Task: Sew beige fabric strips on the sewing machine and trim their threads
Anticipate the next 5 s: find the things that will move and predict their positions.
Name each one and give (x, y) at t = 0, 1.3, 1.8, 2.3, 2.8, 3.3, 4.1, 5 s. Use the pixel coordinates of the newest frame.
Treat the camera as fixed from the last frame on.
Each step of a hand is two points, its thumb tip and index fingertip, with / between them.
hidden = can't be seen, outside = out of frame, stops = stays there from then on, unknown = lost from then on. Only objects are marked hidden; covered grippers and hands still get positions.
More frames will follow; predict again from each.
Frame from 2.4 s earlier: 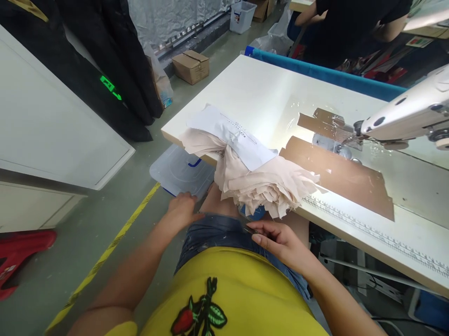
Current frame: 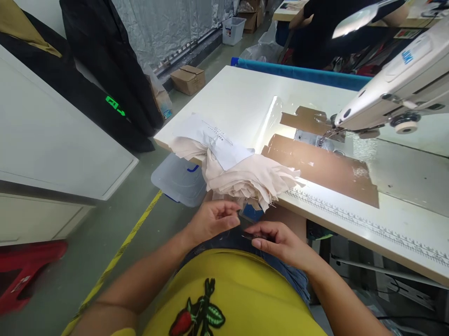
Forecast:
tied bundle of beige fabric strips: (230, 162) (230, 164) (230, 163) (232, 162) (233, 165) (248, 160) (236, 156) (232, 152)
small black thread snips: (254, 237) (266, 204) (257, 215) (249, 207) (318, 216) (320, 218) (242, 210) (229, 194)
left hand: (239, 220)/(241, 212) (254, 205)/(255, 216) (242, 198)/(244, 207) (243, 205)/(245, 212) (240, 168)/(225, 134) (242, 153)/(261, 137) (218, 199)/(221, 204) (220, 194)/(221, 197)
right hand: (252, 241)/(243, 234) (264, 211)/(256, 205) (259, 214)/(249, 207) (252, 211)/(242, 204) (311, 224)/(299, 209) (309, 221)/(302, 206) (247, 209)/(233, 195) (233, 196)/(229, 194)

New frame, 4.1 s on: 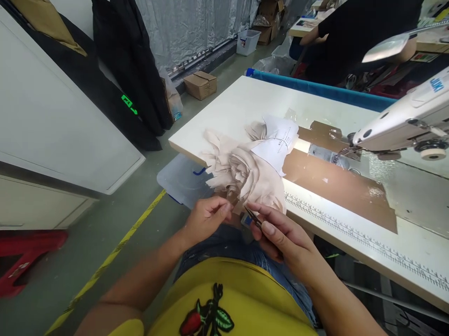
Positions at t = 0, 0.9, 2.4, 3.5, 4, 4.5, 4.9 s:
small black thread snips: (257, 221) (244, 204) (254, 232) (248, 219) (261, 222) (254, 212) (258, 213)
left hand: (232, 207)/(233, 212) (235, 203)/(235, 205) (245, 215)/(238, 205) (239, 213)/(241, 213) (233, 206)/(234, 207) (241, 209)/(243, 208) (237, 210)/(239, 210)
right hand: (263, 221)/(246, 204) (250, 206)/(243, 203) (258, 235)/(250, 229) (252, 221)/(245, 213) (264, 224)/(256, 215) (259, 214)/(247, 203) (262, 208)/(251, 196)

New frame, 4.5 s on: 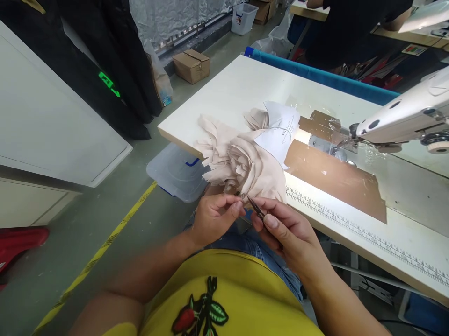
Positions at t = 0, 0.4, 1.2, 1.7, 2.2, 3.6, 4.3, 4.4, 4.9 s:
small black thread snips: (257, 210) (261, 210) (247, 214) (249, 207) (249, 210) (254, 234) (251, 238) (251, 239) (246, 230)
left hand: (242, 206)/(244, 205) (237, 207)/(240, 207) (238, 199)/(241, 201) (238, 203)/(241, 205) (230, 197)/(231, 206) (227, 199)/(227, 201) (221, 201)/(220, 196) (228, 197)/(227, 197) (231, 213)/(230, 208)
right hand: (265, 213)/(249, 200) (267, 206)/(252, 191) (257, 215)/(242, 192) (253, 209)/(243, 200) (252, 211)/(242, 204) (259, 237)/(250, 228) (257, 245)/(246, 233) (256, 245)/(245, 233) (251, 237)/(243, 225)

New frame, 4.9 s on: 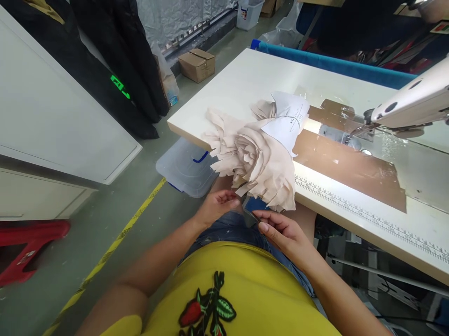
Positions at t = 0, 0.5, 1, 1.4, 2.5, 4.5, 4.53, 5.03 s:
tied bundle of beige fabric strips: (261, 147) (262, 147) (261, 144) (262, 144) (263, 145) (269, 148) (266, 150) (247, 148)
small black thread snips: (254, 217) (247, 205) (265, 223) (292, 235) (269, 218) (304, 141) (304, 143) (307, 167)
left hand: (239, 201)/(238, 197) (244, 204)/(244, 207) (252, 208)/(250, 204) (276, 211)/(272, 222) (265, 214)/(261, 219) (263, 120)/(261, 130) (265, 119)/(263, 131) (294, 133)/(284, 129)
right hand: (260, 223)/(251, 214) (250, 210)/(244, 202) (272, 229)/(261, 220) (297, 240)/(283, 228) (276, 225)/(263, 216) (307, 142)/(299, 134) unknown

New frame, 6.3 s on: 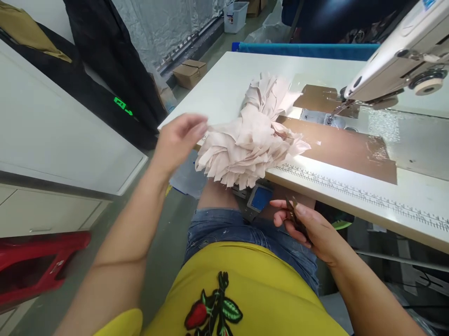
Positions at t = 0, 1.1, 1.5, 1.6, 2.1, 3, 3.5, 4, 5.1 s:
small black thread snips: (296, 219) (229, 191) (231, 192) (230, 192) (226, 189) (222, 193) (239, 204) (256, 191) (272, 209)
left hand: (206, 129)/(207, 132) (227, 192)/(227, 195) (225, 187)/(226, 188) (225, 187)/(227, 189) (224, 190)/(226, 193) (194, 172)/(204, 174) (214, 192)/(215, 199) (239, 179)/(244, 182) (246, 194)/(248, 185)
right hand: (291, 203)/(271, 203) (228, 193)/(228, 194) (233, 194)/(232, 193) (231, 193)/(230, 193) (227, 191)/(227, 192) (221, 192)/(222, 191) (240, 204)/(236, 200) (260, 196)/(252, 190) (271, 208)/(265, 203)

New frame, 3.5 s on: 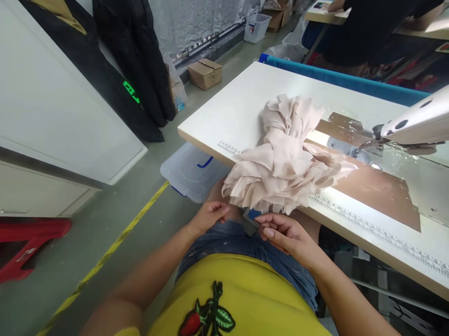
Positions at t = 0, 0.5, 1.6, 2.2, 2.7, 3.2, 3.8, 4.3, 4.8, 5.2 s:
small black thread snips: (262, 227) (289, 220) (293, 236) (288, 234) (276, 222) (277, 228) (252, 219) (241, 215) (240, 215) (262, 227)
left hand: (233, 207)/(230, 214) (274, 204)/(272, 205) (267, 215)/(266, 204) (272, 222)/(267, 218) (274, 221)/(268, 222) (269, 226)/(263, 229) (239, 210)/(236, 208) (236, 211)/(234, 212) (234, 211)/(233, 214) (250, 213)/(248, 213)
right hand: (265, 229)/(256, 221) (297, 227)/(282, 216) (293, 236)/(284, 227) (292, 235)/(281, 227) (279, 227)/(271, 223) (280, 231)/(273, 226) (257, 225)/(251, 217) (242, 218)/(238, 215) (241, 220)/(238, 216) (264, 229)/(258, 222)

